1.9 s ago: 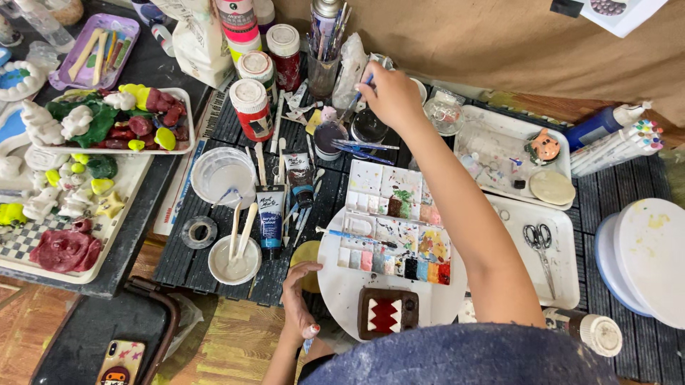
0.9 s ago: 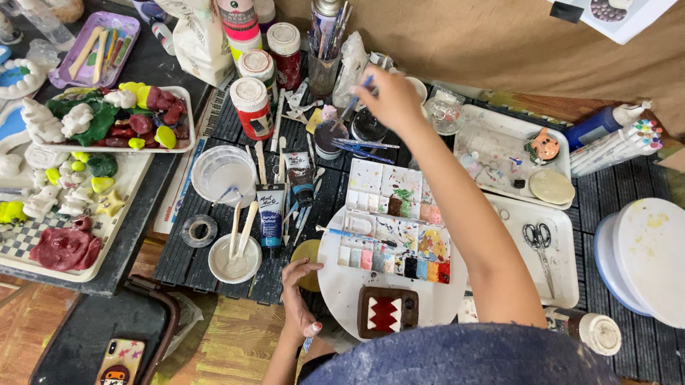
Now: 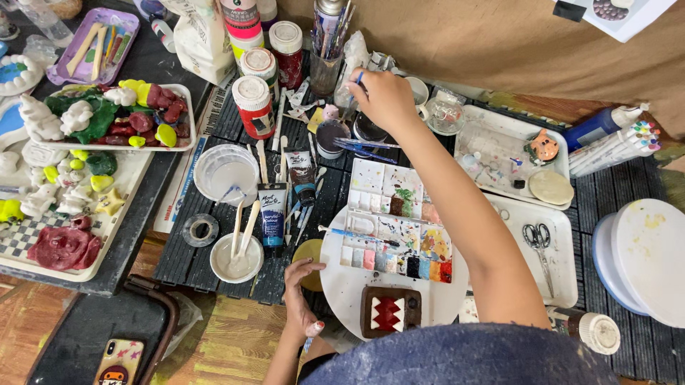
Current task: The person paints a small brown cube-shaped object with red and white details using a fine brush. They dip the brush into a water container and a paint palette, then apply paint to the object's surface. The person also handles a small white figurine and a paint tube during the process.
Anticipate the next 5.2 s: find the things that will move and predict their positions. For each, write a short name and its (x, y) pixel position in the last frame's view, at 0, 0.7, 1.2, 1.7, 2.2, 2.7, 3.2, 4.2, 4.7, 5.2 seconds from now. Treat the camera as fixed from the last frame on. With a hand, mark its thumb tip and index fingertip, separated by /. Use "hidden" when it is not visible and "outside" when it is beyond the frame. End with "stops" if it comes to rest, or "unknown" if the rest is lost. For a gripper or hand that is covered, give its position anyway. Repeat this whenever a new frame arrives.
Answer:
thin blue paintbrush: (354, 88) (362, 86) (349, 97) (339, 110) (354, 92) (363, 94) (405, 75) (474, 280) (454, 279) (463, 282)
right hand: (348, 85)/(353, 86) (360, 85)/(361, 82) (343, 91)/(347, 88) (333, 108)/(344, 101) (349, 85)/(357, 83) (360, 89)/(364, 84) (409, 66)/(417, 70) (470, 278)/(469, 270) (438, 273)/(440, 270) (437, 273)/(439, 270)

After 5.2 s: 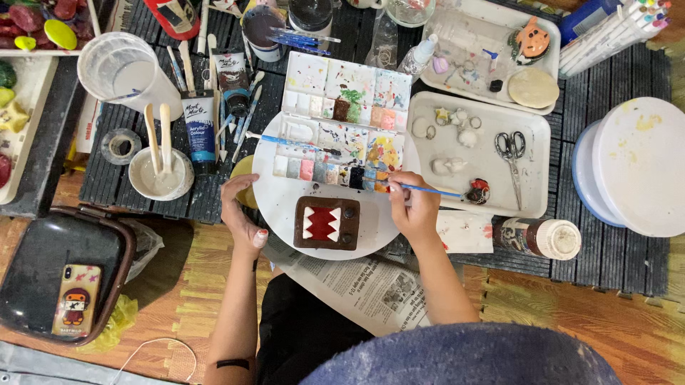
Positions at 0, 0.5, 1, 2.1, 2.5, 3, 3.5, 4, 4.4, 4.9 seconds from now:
thin blue paintbrush: (417, 188) (431, 218) (419, 243) (420, 249) (424, 248) (421, 251) (423, 249) (418, 227) (421, 223) (433, 222)
left hand: (265, 226)/(249, 184) (267, 224)/(248, 181) (267, 225)/(247, 182) (268, 225)/(247, 184) (266, 225)/(247, 185) (266, 226)/(245, 185) (270, 226)/(248, 184) (309, 261)/(281, 200) (306, 257)/(280, 200) (303, 258)/(280, 199)
right hand: (390, 182)/(392, 178) (413, 213)/(406, 211) (403, 241)/(396, 236) (400, 245)/(391, 240) (403, 243)/(394, 238) (398, 245)/(390, 243) (410, 247)/(402, 239) (406, 224)/(398, 226) (408, 223)/(400, 223) (416, 218)/(412, 213)

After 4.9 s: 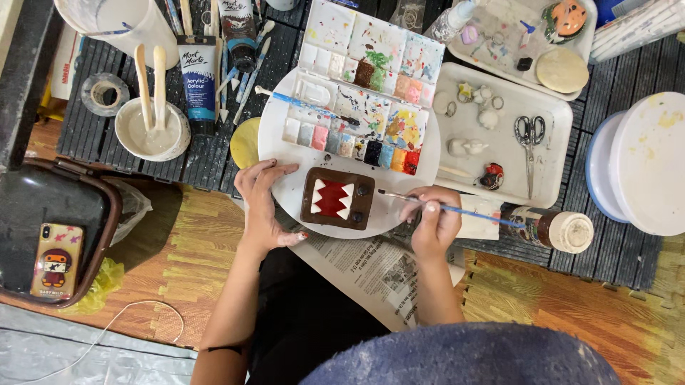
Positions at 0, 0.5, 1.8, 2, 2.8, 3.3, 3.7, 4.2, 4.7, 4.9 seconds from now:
thin blue paintbrush: (449, 209) (440, 218) (424, 222) (426, 225) (431, 224) (446, 218) (466, 206) (447, 185) (435, 188) (434, 189)
left hand: (310, 237)/(286, 170) (309, 238)/(285, 171) (308, 235)/(283, 169) (307, 236)/(283, 170) (306, 239)/(282, 171) (306, 237)/(283, 171) (308, 237)/(281, 170) (324, 244)/(288, 166) (326, 240)/(299, 152) (326, 239)/(299, 152)
right hand: (432, 203)/(427, 197) (410, 207)/(405, 201) (399, 207)/(395, 205) (398, 207)/(396, 206) (395, 205)/(394, 204) (408, 202)/(405, 199) (446, 203)/(439, 197) (454, 183)/(437, 185) (436, 187)/(422, 191) (434, 189)/(420, 191)

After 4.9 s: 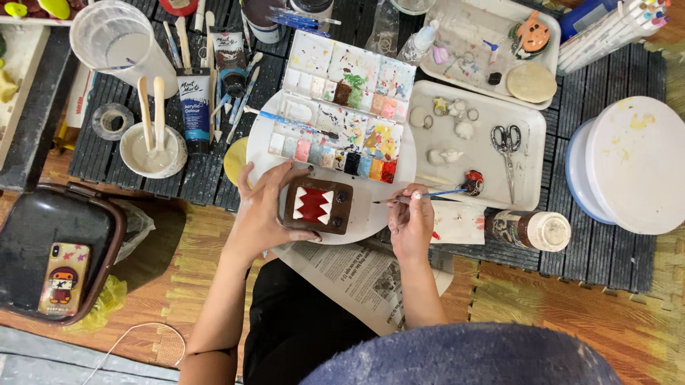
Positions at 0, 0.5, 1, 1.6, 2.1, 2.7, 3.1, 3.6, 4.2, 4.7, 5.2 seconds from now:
thin blue paintbrush: (424, 196) (434, 191) (462, 181) outside (320, 19) stops
brown cube figure with red mouth and white teeth: (318, 205) (329, 214) (285, 194) (247, 159) (315, 155) (357, 160) (454, 140) (480, 154) (482, 158) (483, 161) (519, 121)
small white figurine: (445, 156) (445, 156) (445, 156) (445, 156) (445, 156) (458, 173) (554, 146) (612, 195) (606, 194) (605, 199) (510, 168)
left hand: (318, 244)/(289, 162) (321, 227)/(303, 191) (301, 209)/(239, 216) (280, 176)/(186, 162) (327, 188)/(258, 129) (361, 196)/(303, 132) (447, 179)/(431, 90) (462, 182)/(485, 122) (469, 186)/(482, 125) (470, 188)/(489, 126) (516, 152)/(507, 85)
right hand: (421, 194)/(407, 197) (436, 189)/(422, 185) (466, 176)/(448, 179) outside (488, 126)/(499, 99) (458, 184)/(452, 166) (539, 157)/(551, 134) (590, 200)/(605, 183) (585, 199)/(598, 184) (583, 207)/(597, 190) (508, 183)/(508, 163)

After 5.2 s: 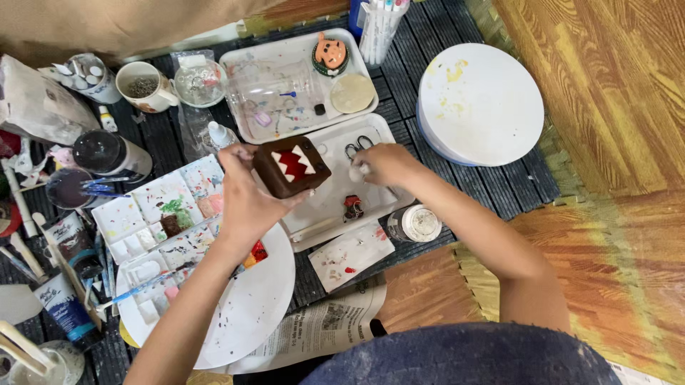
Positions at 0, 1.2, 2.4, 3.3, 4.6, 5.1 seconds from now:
brown cube figure with red mouth and white teeth: (291, 166) (484, 143) (478, 111) stops
small white figurine: (359, 171) hidden hidden (288, 253) (239, 320) (239, 320)
left hand: (309, 189)/(250, 154) (495, 164)/(476, 121) (320, 178)/(329, 175) (142, 377)/(134, 369) (214, 359)/(176, 339) (114, 340)/(106, 336)
right hand: (368, 181)/(358, 165) (515, 186)/(519, 163) (398, 187)/(379, 170) (280, 272)/(268, 248) (264, 299)/(258, 288) (285, 266)/(277, 270)

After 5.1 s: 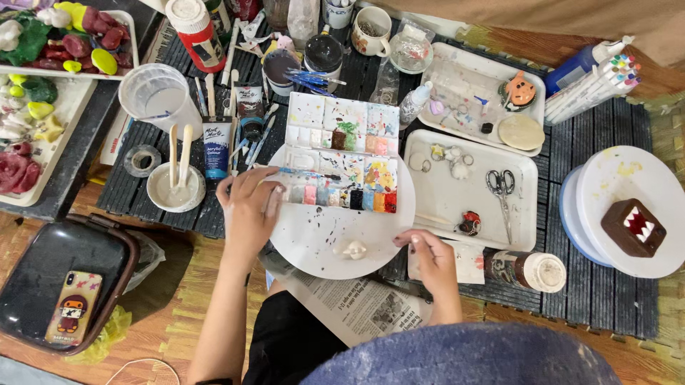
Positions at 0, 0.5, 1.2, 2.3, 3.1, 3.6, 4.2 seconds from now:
paint-stained blue and white brush: (298, 172) (298, 172) (298, 172) (399, 279) (403, 291) (395, 283) (412, 292)
paint-stained white tissue: (462, 262) (462, 262) (462, 262) (462, 262) (462, 262) (462, 262) (454, 273)
left hand: (279, 195)/(277, 188) (250, 205)/(246, 203) (254, 198)/(248, 176) (395, 299)/(390, 297) (395, 300)/(393, 290) (397, 302)/(402, 287) (416, 307)/(421, 293)
right hand: (413, 237)/(401, 236) (402, 222)/(403, 216) (396, 209)/(393, 196) (426, 284)/(433, 279) (430, 299)/(432, 291) (430, 289)/(438, 281) (469, 286)/(467, 281)

